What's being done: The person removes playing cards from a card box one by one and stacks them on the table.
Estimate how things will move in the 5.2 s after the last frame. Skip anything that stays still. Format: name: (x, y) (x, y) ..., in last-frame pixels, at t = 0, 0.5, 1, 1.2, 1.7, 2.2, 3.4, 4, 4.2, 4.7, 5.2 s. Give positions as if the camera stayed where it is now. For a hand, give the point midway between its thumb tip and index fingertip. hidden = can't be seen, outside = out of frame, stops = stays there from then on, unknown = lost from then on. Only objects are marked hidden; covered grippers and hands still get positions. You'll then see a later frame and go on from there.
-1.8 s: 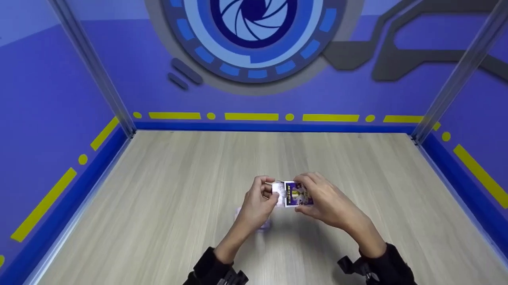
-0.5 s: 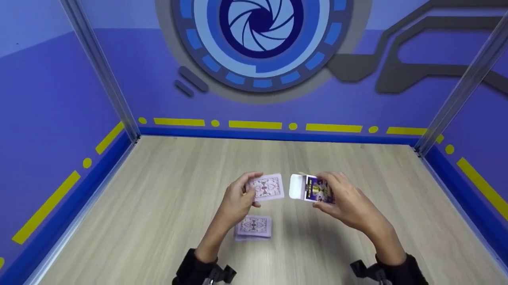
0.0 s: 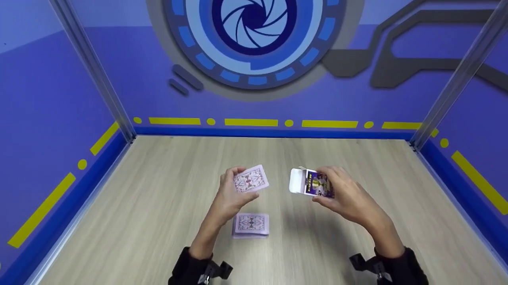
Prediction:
purple playing card box: (315, 183) (318, 182) (318, 182) (318, 182) (319, 182) (319, 182) (318, 184) (314, 187) (306, 192) (295, 202) (293, 203)
pink-backed playing card: (250, 180) (247, 186) (247, 206) (250, 212) (252, 219) (255, 224) (259, 226) (263, 230) stops
left hand: (253, 186) (253, 190) (257, 205) (258, 212) (258, 222) (257, 227) (253, 230) (267, 205) (277, 199) (281, 201) (281, 202)
right hand: (317, 189) (319, 188) (320, 187) (320, 187) (320, 188) (320, 188) (319, 189) (314, 192) (306, 197) (295, 205) (293, 207)

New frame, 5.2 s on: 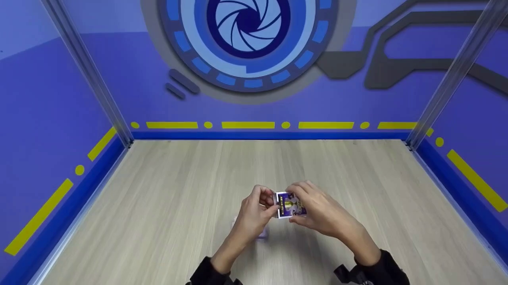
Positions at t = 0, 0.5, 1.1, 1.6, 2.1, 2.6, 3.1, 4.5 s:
purple playing card box: (291, 204) (295, 200) (310, 189) (321, 181) stops
pink-backed playing card: hidden (276, 200) (277, 191) (260, 188) (256, 189) (251, 193) (255, 215) (259, 226)
left hand: (278, 204) (276, 196) (266, 188) (256, 187) (265, 195) (258, 197) (259, 220) (258, 232)
right hand: (290, 209) (293, 205) (308, 194) (322, 186) stops

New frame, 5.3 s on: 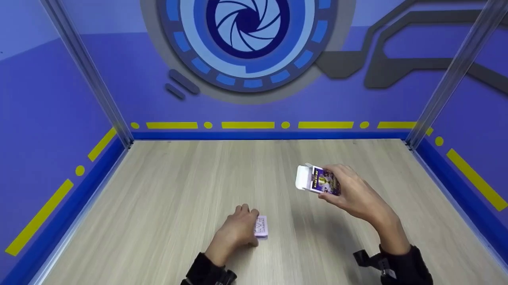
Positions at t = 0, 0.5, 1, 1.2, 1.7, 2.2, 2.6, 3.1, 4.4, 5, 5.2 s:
purple playing card box: (322, 180) (319, 182) (304, 190) (299, 195) (295, 201) (294, 202) (298, 200) (306, 192) (323, 180) (327, 180) (327, 179)
pink-backed playing card: hidden hidden hidden hidden hidden hidden (278, 200) (263, 190) (251, 188) (254, 199) (253, 207)
left hand: (260, 233) (269, 200) (282, 199) (281, 200) (281, 202) (281, 204) (278, 198) (262, 189) (256, 192) (260, 202) (258, 211)
right hand: (323, 186) (320, 188) (305, 195) (300, 199) (295, 205) (293, 208) (296, 205) (306, 198) (323, 187) stops

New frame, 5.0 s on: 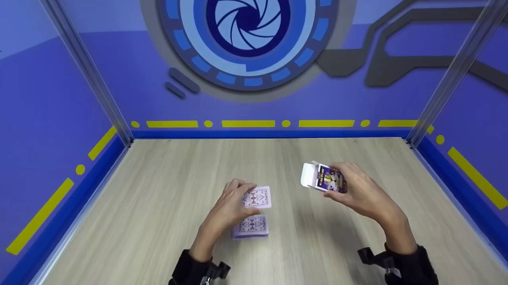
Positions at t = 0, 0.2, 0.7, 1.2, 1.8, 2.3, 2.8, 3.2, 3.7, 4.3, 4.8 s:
purple playing card box: (328, 178) (327, 178) (325, 179) (324, 180) (323, 179) (323, 180) (311, 189) (300, 198) (292, 204) (290, 206) (294, 202)
pink-backed playing card: (256, 198) (254, 207) (256, 216) (257, 222) (260, 224) (259, 224) (261, 228) stops
left hand: (260, 201) (259, 209) (257, 222) (256, 227) (253, 231) (259, 228) (274, 195) (282, 201) (280, 203) (277, 206) (270, 196)
right hand: (328, 184) (327, 184) (325, 186) (324, 186) (324, 186) (324, 186) (312, 194) (299, 202) (292, 209) stops

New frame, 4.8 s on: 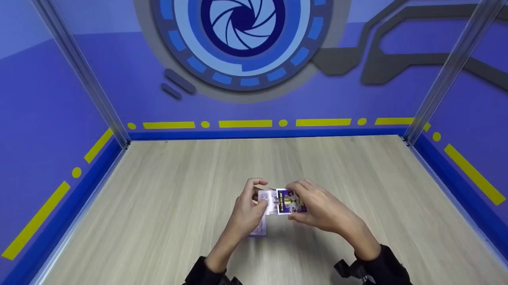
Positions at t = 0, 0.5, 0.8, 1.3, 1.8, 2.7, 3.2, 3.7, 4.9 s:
purple playing card box: (291, 201) (296, 196) (295, 197) (301, 192) (320, 179) stops
pink-backed playing card: (268, 202) (270, 195) (268, 198) (263, 193) (248, 185) (252, 215) (256, 220) (256, 222) (254, 226)
left hand: (268, 196) (270, 200) (272, 204) (268, 198) (256, 189) (253, 220) (256, 225) (257, 227) (257, 219)
right hand: (290, 206) (294, 201) (293, 202) (300, 196) (320, 183) stops

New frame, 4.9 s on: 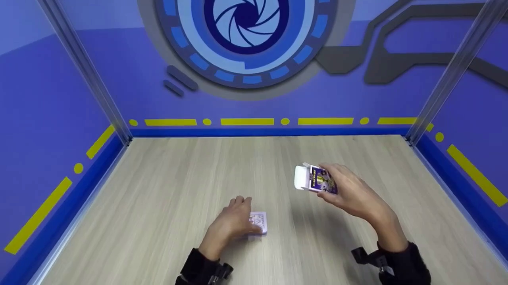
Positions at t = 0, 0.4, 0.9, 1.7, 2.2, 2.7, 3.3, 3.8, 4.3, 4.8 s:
purple playing card box: (320, 179) (312, 185) (294, 199) (288, 204) (292, 200) (296, 197) (301, 192) (317, 179) stops
pink-backed playing card: hidden hidden hidden hidden (271, 200) (269, 197) (265, 195) (248, 192) (250, 210) (255, 216)
left hand: (259, 217) (274, 195) (280, 200) (277, 205) (272, 196) (273, 198) (270, 198) (252, 196) (252, 214) (256, 221)
right hand: (321, 184) (313, 189) (294, 203) (288, 209) (291, 205) (294, 201) (300, 196) (318, 183) stops

